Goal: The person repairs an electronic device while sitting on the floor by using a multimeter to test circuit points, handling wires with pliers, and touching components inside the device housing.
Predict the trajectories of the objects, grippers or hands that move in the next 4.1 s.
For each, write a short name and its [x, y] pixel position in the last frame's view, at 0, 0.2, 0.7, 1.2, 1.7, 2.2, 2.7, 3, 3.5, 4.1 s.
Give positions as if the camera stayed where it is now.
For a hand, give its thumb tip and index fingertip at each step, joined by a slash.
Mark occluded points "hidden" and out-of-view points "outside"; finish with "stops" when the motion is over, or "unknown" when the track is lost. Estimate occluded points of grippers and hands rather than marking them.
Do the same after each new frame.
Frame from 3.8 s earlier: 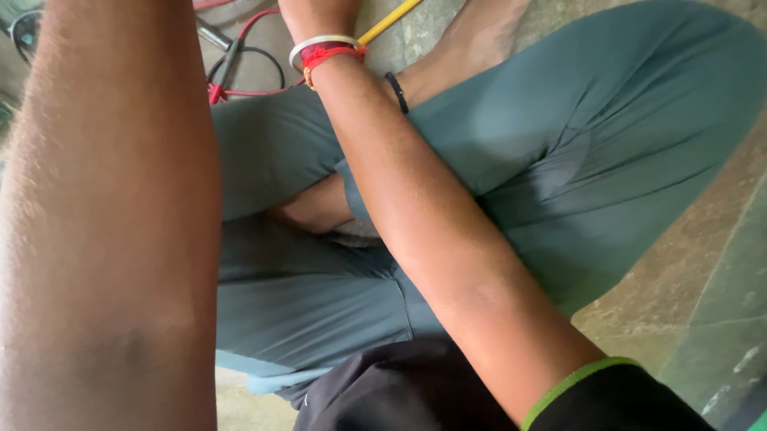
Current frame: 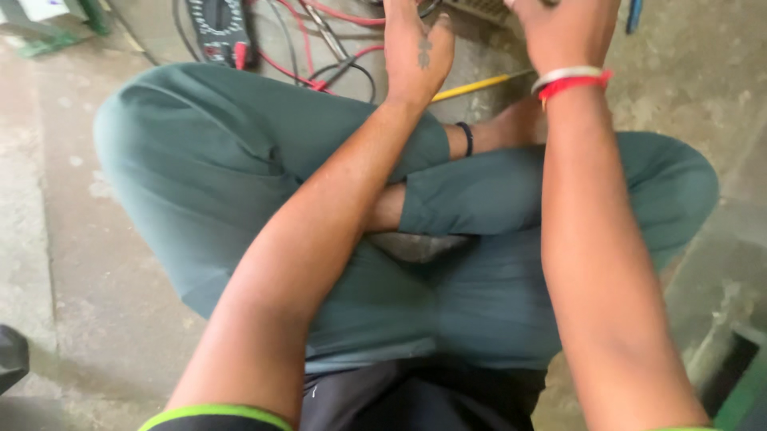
open cream inverter chassis with transformer: [485, 6] outside outside outside outside stops
right hand: [515, 5]/outside [510, 12]/outside [485, 22]/[516, 1] [485, 15]/[510, 1] [482, 12]/outside stops

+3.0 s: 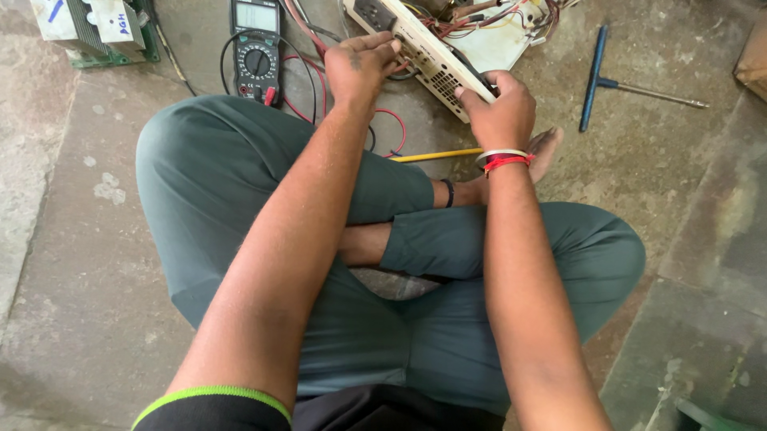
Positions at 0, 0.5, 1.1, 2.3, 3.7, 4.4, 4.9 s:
open cream inverter chassis with transformer: [453, 36] [453, 38] [451, 38] [456, 40] [455, 44] [454, 46] [458, 52]
left hand: [396, 43]/[391, 35] [396, 40]/[390, 35] [391, 40]/[392, 40] [389, 41]/[395, 49] [393, 42]/[395, 49] [396, 41]/[400, 59] [389, 54]/[377, 51]

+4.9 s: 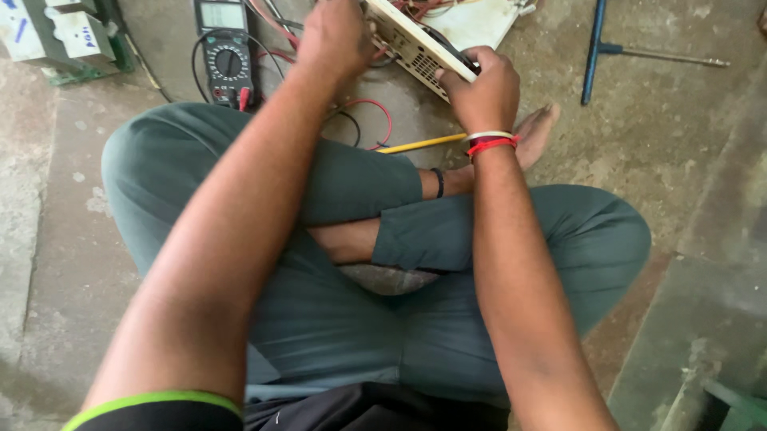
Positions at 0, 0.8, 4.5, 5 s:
left hand: [371, 28]/[358, 26] [371, 36]/[358, 27] [380, 31]/[377, 28] [386, 26]/[368, 30]

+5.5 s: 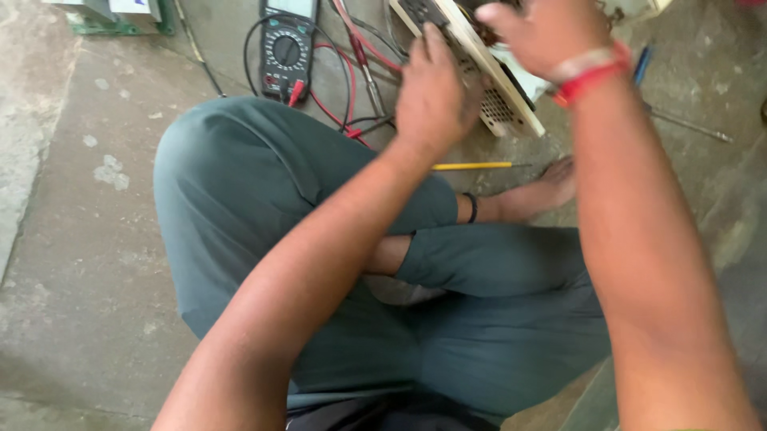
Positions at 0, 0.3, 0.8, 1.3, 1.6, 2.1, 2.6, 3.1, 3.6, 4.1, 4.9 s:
open cream inverter chassis with transformer: [503, 54] [529, 12] [516, 19] outside [467, 18] [460, 27] [471, 23] [486, 31] stops
red multimeter probe with lead: [356, 135] [356, 135] [356, 135] [356, 135] [356, 135] [356, 135] [356, 135] [356, 135] [342, 158] [426, 163] [530, 157]
black digital multimeter: [286, 44] [286, 44] [286, 44] [286, 44] [286, 44] [286, 44] [286, 44] [286, 44] [286, 44] [286, 44] [318, 64]
left hand: [485, 82]/[424, 27] [528, 97]/[442, 35] [525, 96]/[444, 25] [432, 8]/outside [412, 15]/outside [399, 108]/[372, 55] [391, 155]/[366, 131] [320, 82]/[336, 75] [248, 9]/outside [262, 25]/[272, 19] [331, 163]/[303, 152]
right hand: [492, 19]/[519, 11] [662, 39]/[712, 8] [621, 27]/[644, 9] [535, 101]/[570, 94] [526, 115]/[555, 114] [527, 113]/[547, 122] [512, 143]/[549, 122] [381, 129]/[386, 113] [354, 153]/[354, 145] [421, 165]/[430, 155] [498, 172]/[492, 146]

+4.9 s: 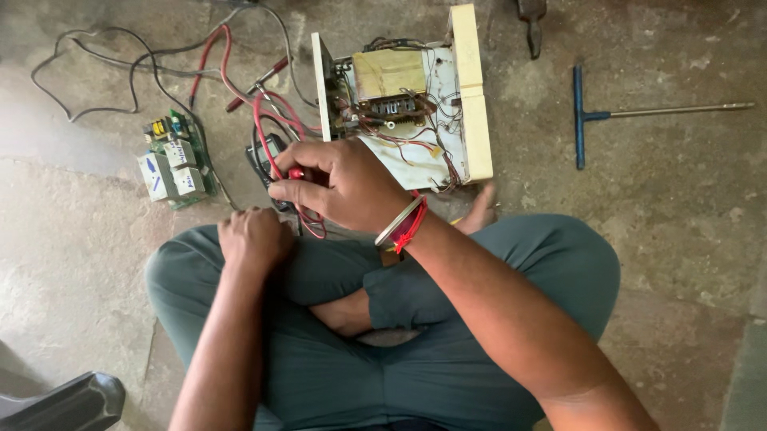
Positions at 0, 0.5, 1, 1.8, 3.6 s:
red multimeter probe with lead: [297, 175] [320, 206] [332, 172] [357, 98] hidden
black multimeter probe with lead: hidden [258, 209] [153, 159] [356, 138] [278, 104]
left hand: [296, 227]/[280, 225] [251, 189]/[239, 189] [134, 161]/[176, 146] [325, 123]/[339, 105] [262, 87]/[265, 66]
right hand: [273, 192]/[278, 177] [325, 226]/[326, 211] [302, 184]/[294, 172] [353, 99]/[350, 87] [396, 239]/[384, 274]

